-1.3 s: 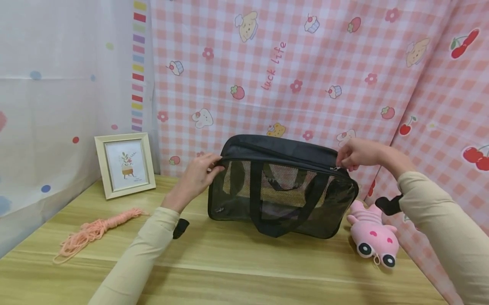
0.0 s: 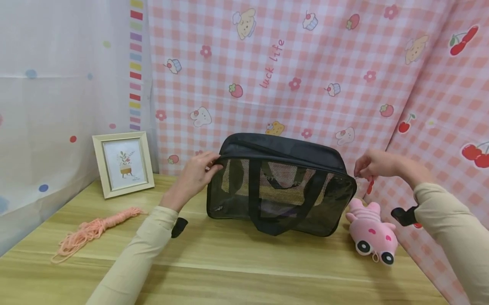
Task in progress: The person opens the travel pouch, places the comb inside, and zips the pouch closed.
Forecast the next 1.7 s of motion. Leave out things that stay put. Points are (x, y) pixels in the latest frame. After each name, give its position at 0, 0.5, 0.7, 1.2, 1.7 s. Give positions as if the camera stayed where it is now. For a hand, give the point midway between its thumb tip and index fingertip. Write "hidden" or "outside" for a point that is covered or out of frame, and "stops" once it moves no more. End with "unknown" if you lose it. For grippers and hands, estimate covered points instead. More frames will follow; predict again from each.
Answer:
right hand: (350, 175) (351, 183) (352, 185) (348, 190) (347, 194)

